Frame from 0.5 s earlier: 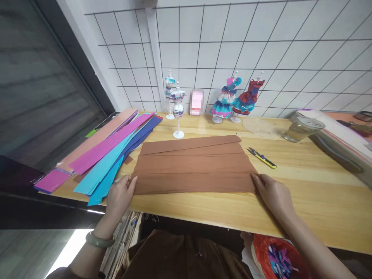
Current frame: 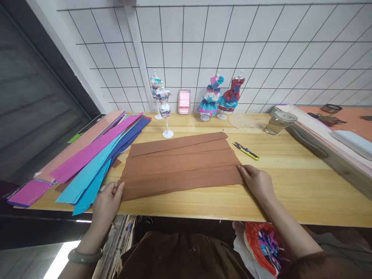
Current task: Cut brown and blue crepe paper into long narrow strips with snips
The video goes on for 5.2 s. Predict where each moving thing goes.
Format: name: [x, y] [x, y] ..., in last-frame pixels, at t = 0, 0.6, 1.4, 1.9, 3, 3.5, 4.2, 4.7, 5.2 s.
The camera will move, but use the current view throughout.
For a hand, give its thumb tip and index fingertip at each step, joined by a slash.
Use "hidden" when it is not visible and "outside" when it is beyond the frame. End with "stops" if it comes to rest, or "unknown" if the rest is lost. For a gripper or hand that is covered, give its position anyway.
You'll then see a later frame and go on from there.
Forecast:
left hand: [124, 184]/[117, 193] [123, 185]/[121, 183] [120, 188]/[118, 181] [122, 188]/[120, 181] [122, 189]/[121, 182] [121, 189]/[120, 184] [201, 209]/[199, 184] [199, 207]/[197, 183] [181, 205]/[178, 184]
right hand: [239, 168]/[239, 170] [239, 169]/[242, 171] [239, 171]/[242, 173] [240, 169]/[241, 171] [240, 170]/[243, 172] [246, 174]/[246, 175] [247, 171]/[245, 171] [194, 212]/[189, 186] [223, 197]/[220, 174]

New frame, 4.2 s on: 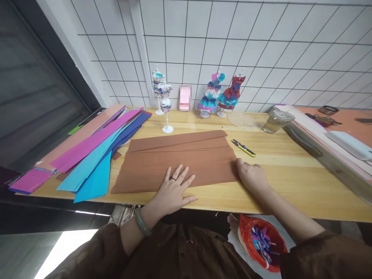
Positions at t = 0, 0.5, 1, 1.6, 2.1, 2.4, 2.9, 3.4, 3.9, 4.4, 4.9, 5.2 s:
left hand: [197, 200]/[196, 177] [196, 198]/[195, 176] [179, 196]/[176, 176] [131, 201]/[120, 183] [152, 204]/[154, 195] [137, 199]/[133, 202] [137, 191]/[145, 188] [139, 193]/[144, 179] stops
right hand: [243, 167]/[241, 167] [191, 203]/[187, 178] [219, 190]/[217, 169] [227, 187]/[227, 167] [227, 188]/[220, 173] [227, 188]/[221, 173] [227, 188]/[221, 172] [228, 187]/[224, 169] [187, 197]/[189, 173] [202, 190]/[202, 168] [228, 178]/[228, 161] [223, 178]/[226, 162]

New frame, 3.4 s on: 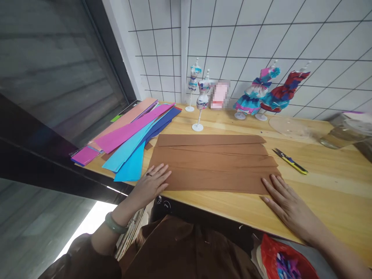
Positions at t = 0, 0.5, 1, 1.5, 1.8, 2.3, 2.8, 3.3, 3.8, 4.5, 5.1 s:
brown crepe paper sheet: [212, 164] [209, 161] [206, 161] [205, 160] [206, 160] [208, 162] [214, 161] [214, 161] [212, 160] stops
left hand: [167, 185]/[173, 173] [166, 186]/[172, 172] [166, 186]/[172, 171] [167, 185]/[172, 171] [167, 184]/[172, 170] [167, 213]/[170, 205] unknown
right hand: [266, 201]/[262, 180] [217, 201]/[220, 176] [235, 198]/[235, 173] [265, 191]/[268, 172] [259, 190]/[264, 173] [236, 197]/[234, 176] [240, 195]/[238, 176] [241, 194]/[239, 176] [240, 193]/[238, 176] [260, 190]/[255, 178] [271, 189]/[260, 179]

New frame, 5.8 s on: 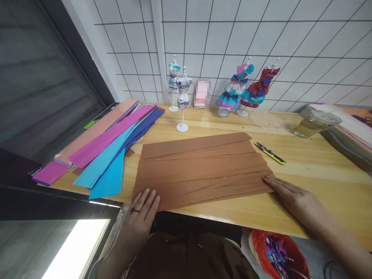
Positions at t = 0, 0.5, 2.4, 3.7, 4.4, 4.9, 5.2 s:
brown crepe paper sheet: [199, 169] [199, 171] [203, 148] [203, 153] [201, 153] [203, 153] [204, 154]
left hand: [151, 214]/[161, 199] [136, 218]/[149, 206] [180, 122]/[179, 119] [148, 156]/[147, 156] [147, 158]/[147, 157] [147, 159]/[145, 148] [148, 160]/[144, 149]

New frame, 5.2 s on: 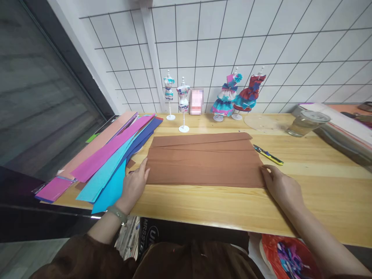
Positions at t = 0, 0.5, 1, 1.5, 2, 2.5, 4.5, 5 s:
yellow and black snips: [269, 155] [269, 155] [269, 155] [269, 155] [269, 155] [269, 155] [263, 154] [285, 146]
left hand: [149, 170]/[145, 159] [147, 170]/[145, 159] [144, 170]/[149, 158] [173, 170]/[175, 159] [221, 209]/[217, 183] [200, 199]/[194, 177] [172, 186]/[167, 170] [240, 177]/[241, 171]
right hand: [263, 171]/[263, 169] [267, 174]/[261, 165] [255, 176]/[238, 169] [252, 177]/[234, 171] [245, 175]/[229, 167] [215, 202]/[211, 178] [276, 163]/[270, 161] [297, 155]/[296, 144]

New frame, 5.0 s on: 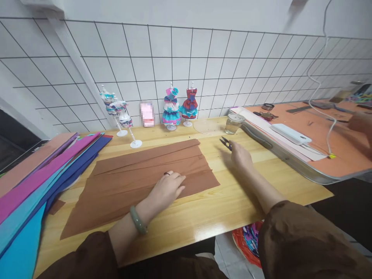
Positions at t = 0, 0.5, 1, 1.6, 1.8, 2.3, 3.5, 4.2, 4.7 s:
yellow and black snips: [227, 144] [228, 152] [229, 181] [227, 184] [226, 186] [225, 185] [227, 186] stops
left hand: [185, 188]/[187, 180] [197, 177]/[196, 175] [196, 174]/[196, 175] [197, 176]/[197, 178] [197, 176]/[197, 178] [197, 176]/[197, 178] [199, 179]/[199, 172] stops
right hand: [231, 152]/[229, 143] [228, 154]/[227, 154] [233, 183]/[234, 185] [230, 188]/[232, 189] [228, 188]/[232, 186] [227, 188]/[231, 187] [229, 188]/[234, 187] [230, 188]/[234, 187] [231, 190]/[231, 186]

